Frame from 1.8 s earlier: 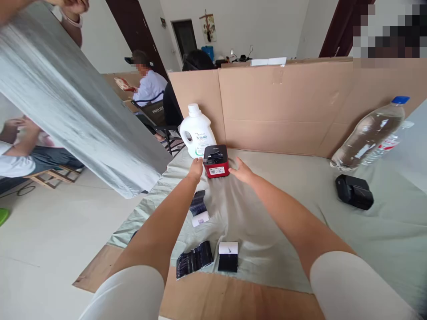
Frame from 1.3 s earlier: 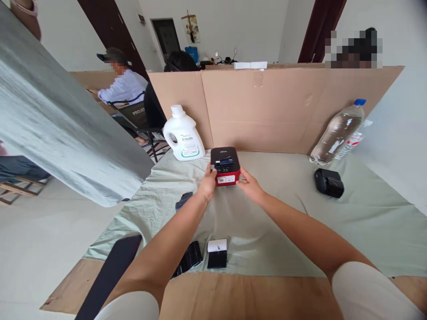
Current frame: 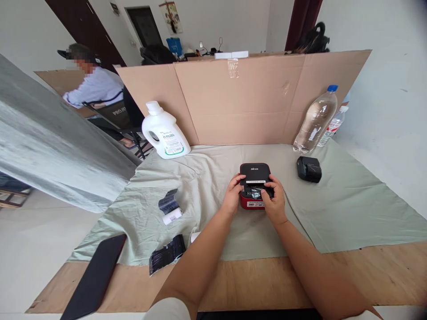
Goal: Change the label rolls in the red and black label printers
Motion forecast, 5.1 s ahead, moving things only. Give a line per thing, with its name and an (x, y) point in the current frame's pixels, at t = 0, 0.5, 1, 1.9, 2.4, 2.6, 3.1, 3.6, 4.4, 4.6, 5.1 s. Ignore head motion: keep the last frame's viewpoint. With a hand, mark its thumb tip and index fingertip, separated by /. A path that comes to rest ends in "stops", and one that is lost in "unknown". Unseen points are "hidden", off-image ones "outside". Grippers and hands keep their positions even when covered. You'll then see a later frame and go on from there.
black label roll with crinkled strip: hidden hidden (257, 188) (257, 181) (215, 192) (194, 206) (183, 221) stops
white label roll with black strip: (171, 210) (171, 210) (171, 210) (171, 210) (171, 210) (171, 210) (172, 204) (202, 195) (259, 189) stops
left hand: (242, 189)/(245, 175) (244, 187)/(237, 166) unknown
right hand: (264, 190)/(264, 187) (264, 191)/(267, 178) (276, 191)/(268, 182) (275, 190)/(267, 184) (274, 190)/(266, 184) (274, 190)/(266, 184) (273, 190)/(266, 184) (272, 190)/(266, 183) (266, 201)/(264, 194) (271, 199)/(266, 188) (268, 200)/(261, 190)

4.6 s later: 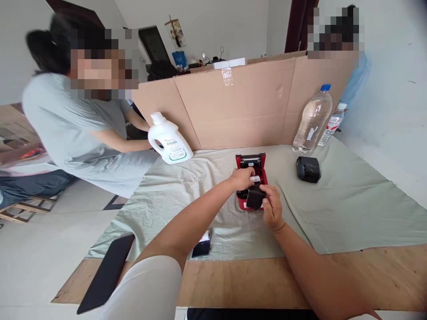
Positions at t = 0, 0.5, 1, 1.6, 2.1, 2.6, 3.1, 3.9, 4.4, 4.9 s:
white label roll with black strip: (255, 191) (256, 192) (252, 195) (253, 195) (253, 193) (252, 190) (251, 183) hidden hidden hidden
left hand: (253, 184)/(254, 177) (253, 182)/(254, 183) (253, 182)/(254, 181) (254, 180)/(252, 179) (254, 177)/(251, 178) (254, 182)/(253, 176) (242, 163)/(247, 158) (246, 195)/(244, 181) (239, 188)/(237, 180) unknown
right hand: (265, 200)/(260, 189) (262, 201)/(255, 190) (254, 199)/(255, 197) (262, 197)/(255, 192) (251, 202)/(255, 194) (250, 200)/(253, 195) (251, 199)/(253, 195) (251, 199)/(261, 182) (258, 197)/(265, 182) (268, 188)/(260, 184)

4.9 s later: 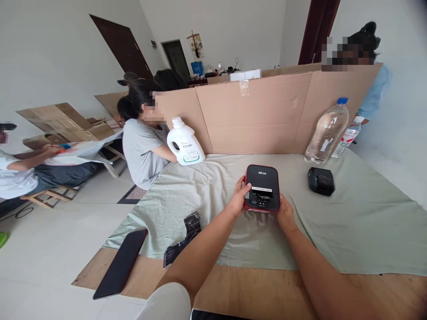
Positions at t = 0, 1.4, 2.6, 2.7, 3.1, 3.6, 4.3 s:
red label printer: (262, 188) (199, 170) stops
black label printer: (321, 180) (323, 181) (255, 214) (256, 214) (256, 214) stops
right hand: (279, 196)/(270, 191) (288, 181)/(295, 173) (258, 219)/(262, 210) (264, 213)/(265, 205) (265, 209)/(269, 200) (263, 213)/(265, 197) (267, 212)/(268, 199)

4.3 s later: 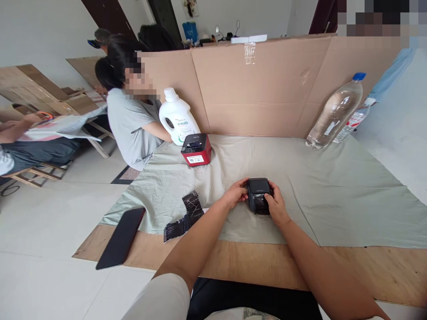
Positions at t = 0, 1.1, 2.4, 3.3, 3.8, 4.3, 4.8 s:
left hand: (247, 194)/(251, 176) (247, 190)/(251, 184) (265, 187)/(266, 187) (256, 192)/(260, 184) stops

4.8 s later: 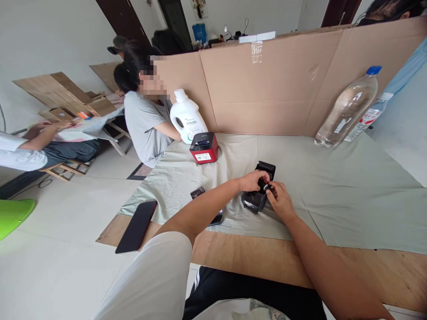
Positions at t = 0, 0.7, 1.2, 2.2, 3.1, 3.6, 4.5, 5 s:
black label roll with crinkled strip: (197, 193) (197, 193) (197, 193) (267, 193) (262, 191) (263, 194) hidden hidden
black label roll with white core: (265, 186) (201, 194) (182, 216) (184, 209) stops
left hand: (258, 188)/(268, 184) (206, 191)/(210, 184) (194, 199)/(190, 194) (263, 188)/(268, 181) (253, 171)/(253, 171) (254, 183)/(253, 185) (257, 184)/(260, 178) (256, 187)/(256, 176)
right hand: (268, 190)/(267, 183) (268, 190)/(267, 182) (268, 190)/(266, 182) (267, 197)/(272, 186) (260, 208)/(257, 194) (266, 211)/(260, 200) (260, 215)/(269, 182) (262, 211)/(262, 185)

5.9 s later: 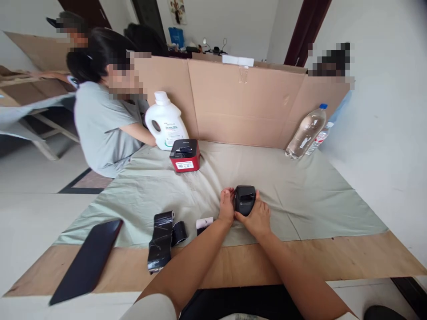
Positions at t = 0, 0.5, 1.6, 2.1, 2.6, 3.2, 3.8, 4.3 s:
red label printer: (185, 156) (185, 156) (187, 155) (250, 183) (255, 191) stops
black label printer: (244, 200) (292, 164) (298, 167) stops
left hand: (226, 189)/(232, 189) (258, 222)/(257, 204) (177, 152)/(178, 149) (241, 187)/(232, 178) (241, 190)/(236, 180) (245, 194)/(235, 172) (244, 182)/(248, 177) (252, 188)/(254, 183)
right hand: (237, 211)/(256, 191) (285, 169)/(301, 164) (189, 163)/(192, 151) (261, 200)/(262, 183) (273, 197)/(270, 186) (261, 199)/(270, 182) (274, 201)/(266, 186) (272, 200)/(265, 188)

